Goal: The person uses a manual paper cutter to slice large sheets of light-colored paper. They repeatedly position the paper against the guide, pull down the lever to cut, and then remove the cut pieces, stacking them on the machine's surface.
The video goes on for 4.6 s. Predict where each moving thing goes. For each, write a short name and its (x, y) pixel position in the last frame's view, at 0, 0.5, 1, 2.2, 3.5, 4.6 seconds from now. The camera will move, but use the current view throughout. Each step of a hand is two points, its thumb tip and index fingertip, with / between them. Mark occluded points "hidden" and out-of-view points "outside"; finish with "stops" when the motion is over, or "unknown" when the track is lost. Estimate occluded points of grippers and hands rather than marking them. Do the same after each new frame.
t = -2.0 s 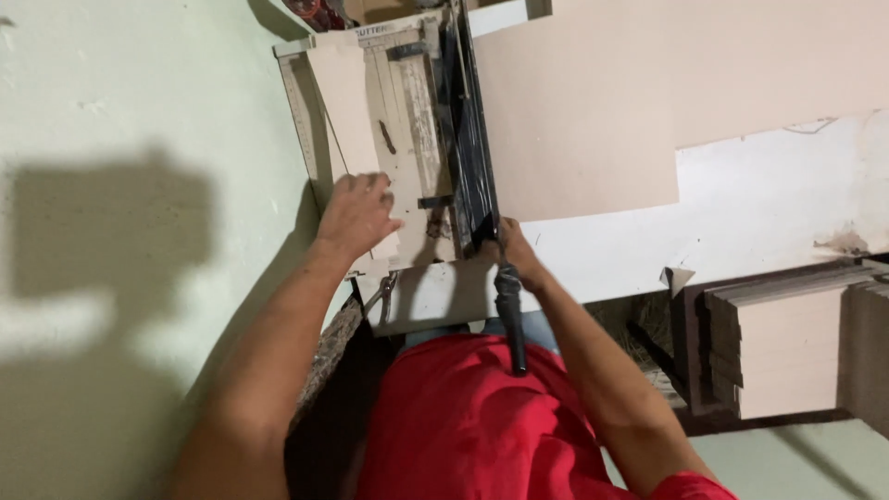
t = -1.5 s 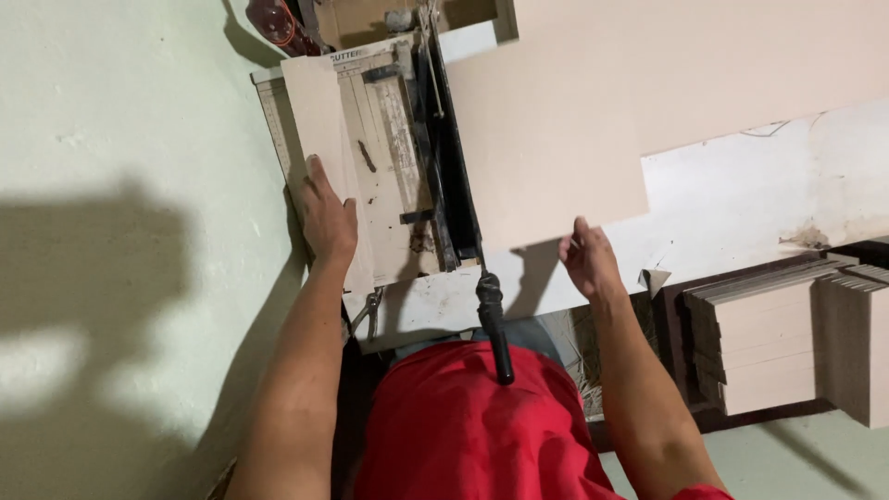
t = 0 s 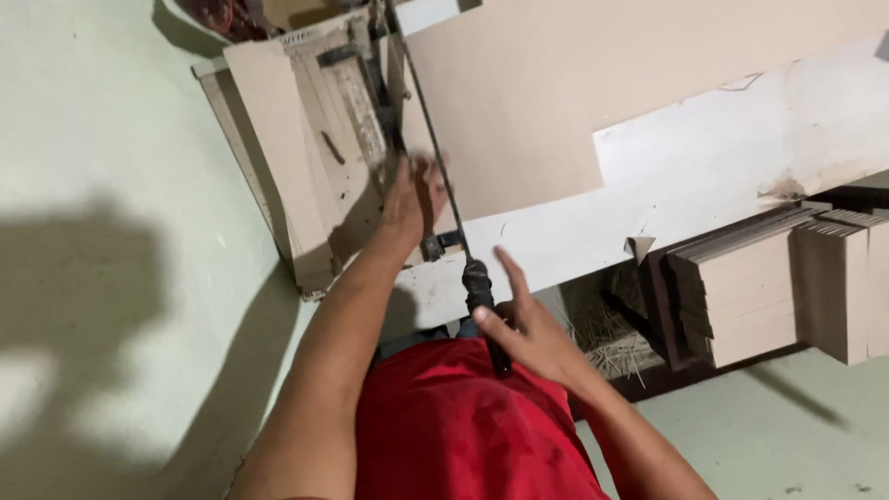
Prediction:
short beige paper sheet: (497, 111) (510, 112) (485, 112) (499, 110) (468, 118) (482, 114)
beige paper strip: (421, 139) (302, 154) hidden hidden hidden hidden
left hand: (439, 201)/(442, 177) (342, 245)/(341, 237) (428, 196)/(412, 145) (437, 232)/(432, 238) (436, 201)/(406, 136) (423, 239)/(420, 243)
right hand: (472, 312)/(496, 249) (554, 195)/(551, 205) (521, 199)/(521, 213) (520, 242)/(519, 228) (540, 195)/(550, 156) (531, 214)/(539, 192)

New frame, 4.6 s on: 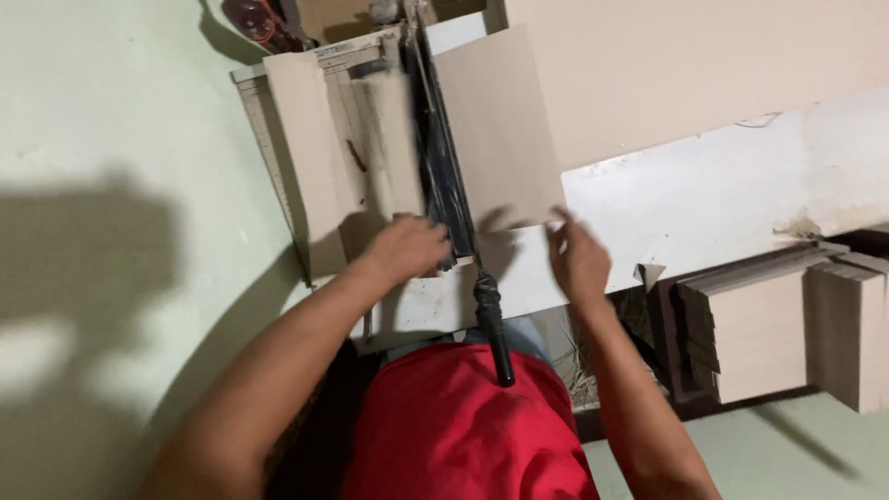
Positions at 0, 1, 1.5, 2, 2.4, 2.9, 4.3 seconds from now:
short beige paper sheet: (500, 132) (477, 140) (474, 138) (485, 137) (483, 139) (466, 149) (477, 144)
beige paper strip: hidden hidden hidden (440, 148) (317, 158) (306, 168) hidden
left hand: (433, 247)/(430, 252) (452, 226)/(432, 157) (446, 225)/(430, 157) (476, 208)/(459, 176) (373, 254)/(379, 257) (403, 234)/(401, 213) (438, 243)/(429, 251)
right hand: (540, 232)/(550, 211) (533, 207)/(538, 180) (469, 322)/(486, 268) (481, 299)/(500, 261) (529, 205)/(535, 180) (513, 213)/(514, 193) (495, 222)/(517, 206)

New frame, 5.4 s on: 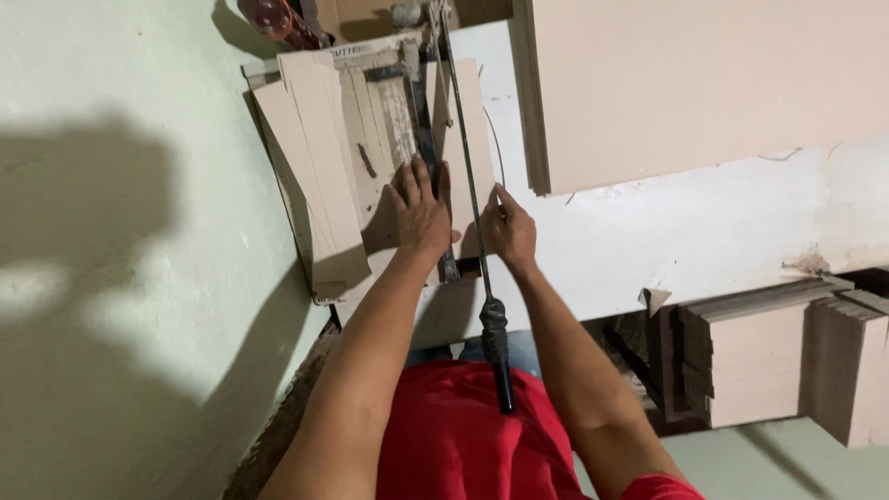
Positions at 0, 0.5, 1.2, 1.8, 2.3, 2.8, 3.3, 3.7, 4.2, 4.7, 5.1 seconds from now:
short beige paper sheet: (465, 156) (467, 161) (484, 157) (504, 157) (456, 160) (455, 161) (454, 161) (452, 158) (454, 161) (431, 181) (349, 291)
beige paper strip: hidden hidden (434, 194) (315, 170) hidden hidden hidden hidden hidden hidden hidden
left hand: (459, 234)/(444, 165) (458, 235)/(445, 166) (449, 276)/(448, 274) (370, 213)/(334, 178) (344, 175)/(296, 131) (452, 205)/(441, 154) (452, 225)/(443, 165) (451, 231)/(444, 163) (457, 228)/(451, 165) (453, 270)/(446, 276) (350, 282)/(352, 282)
right hand: (493, 207)/(496, 186) (478, 325)/(495, 287) (505, 216)/(514, 215) (506, 198)/(518, 194) (482, 193)/(476, 177) (481, 199)/(475, 179) (479, 195)/(473, 184) (469, 352)/(505, 291) (476, 361)/(515, 294) (487, 371)/(503, 302) (505, 372)/(519, 305)

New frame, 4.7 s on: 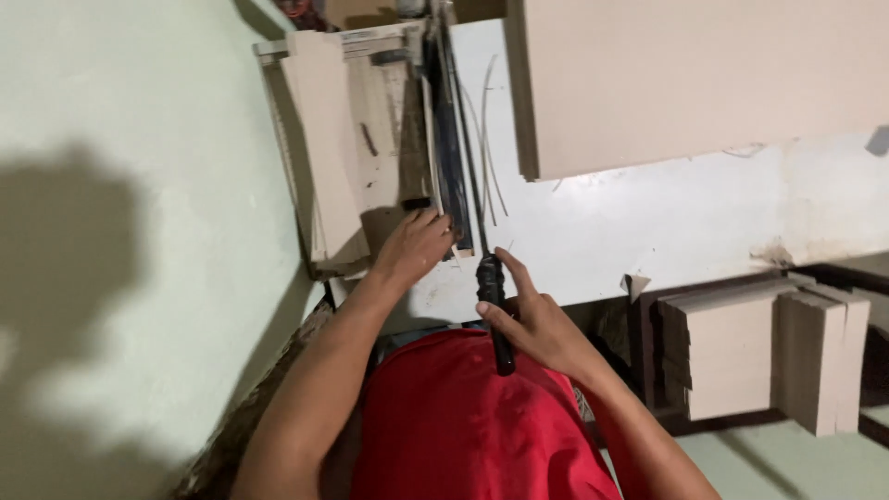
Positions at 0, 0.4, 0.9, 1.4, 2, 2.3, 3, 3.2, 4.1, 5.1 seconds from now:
short beige paper sheet: (431, 153) (355, 233) (331, 153) hidden hidden hidden hidden hidden hidden hidden
long beige paper sheet: hidden hidden hidden hidden (793, 77) (791, 62) (736, 121) (724, 131) (648, 119) (637, 122)
left hand: (447, 240)/(441, 244) (358, 220)/(361, 220) (342, 143)/(272, 128) (379, 186)/(318, 136) (578, 153)/(547, 121) (571, 157)/(537, 143) (499, 188)/(489, 186) (427, 259)/(419, 256) (449, 243)/(440, 228) (448, 191)/(439, 126)
right hand: (481, 310)/(496, 255) (498, 312)/(511, 259) (574, 337)/(587, 315) (571, 329)/(583, 313) (643, 154)/(628, 166) (656, 148)/(641, 162) (633, 214)/(633, 224) (618, 223)/(621, 236) (531, 211)/(524, 226) (471, 298)/(492, 253)

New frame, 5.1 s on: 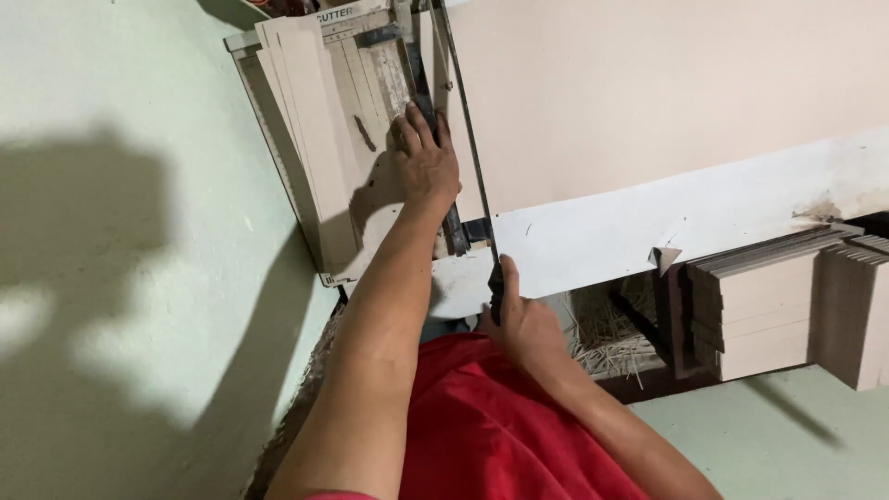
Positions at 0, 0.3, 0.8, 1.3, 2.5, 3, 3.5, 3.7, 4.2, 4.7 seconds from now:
long beige paper sheet: (667, 90) (655, 87) (663, 78) (659, 77) (663, 108) (668, 108) (700, 89) (695, 98) (669, 100) (671, 104)
beige paper strip: hidden hidden (448, 163) (371, 145) (371, 144) (371, 144) (371, 144) hidden hidden hidden
beige paper strip: hidden hidden hidden hidden hidden hidden (409, 142) (361, 141) (371, 142) (371, 142)
left hand: (452, 185)/(436, 114) (453, 185)/(436, 111) (448, 234)/(443, 247) (407, 234)/(414, 231) (455, 208)/(438, 140) (464, 207)/(445, 137) (443, 240)/(439, 246) (393, 242)/(403, 227) (441, 188)/(424, 138) (453, 197)/(436, 136)
right hand: (487, 314)/(506, 261) (489, 294)/(504, 249) (505, 202)/(495, 177) (481, 200)/(478, 196) (529, 236)/(531, 234) (487, 301)/(501, 254) (586, 211)/(602, 214) (614, 196)/(616, 208) (568, 202)/(568, 213) (478, 322)/(510, 251)

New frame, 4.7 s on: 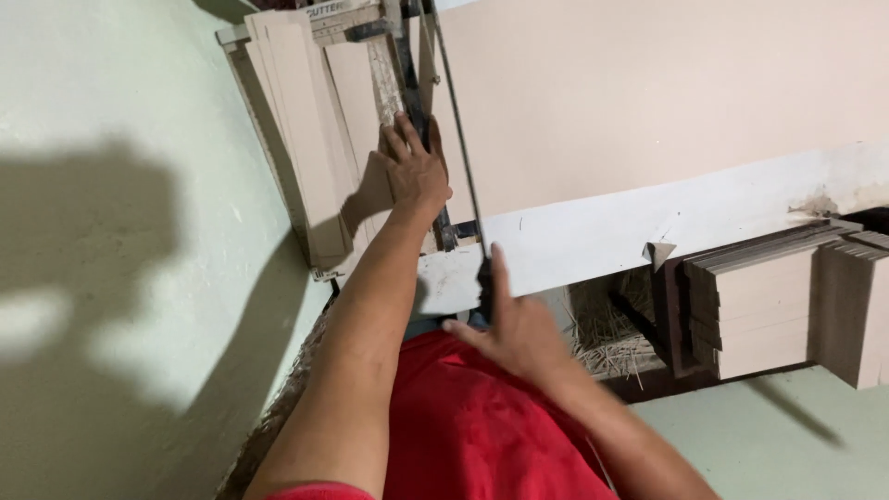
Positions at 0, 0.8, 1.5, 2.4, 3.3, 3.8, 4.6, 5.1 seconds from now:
long beige paper sheet: (660, 94) (692, 90) (674, 97) (657, 88) (693, 106) (669, 90) (694, 87) (695, 86)
beige paper strip: hidden (432, 145) (360, 139) (357, 136) hidden hidden hidden hidden
beige paper strip: hidden hidden hidden hidden hidden hidden (439, 118) (361, 135)
left hand: (445, 191)/(428, 130) (440, 190)/(448, 190) (395, 219)/(396, 215) (444, 198)/(430, 122) (394, 214)/(398, 209) (453, 198)/(432, 124) (462, 178)/(467, 138) (410, 236)/(412, 227)
right hand: (467, 313)/(500, 242) (556, 225)/(565, 223) (560, 203)/(563, 215) (482, 290)/(490, 246) (609, 200)/(610, 210) (552, 197)/(548, 214) (478, 308)/(507, 251) (618, 186)/(621, 198)

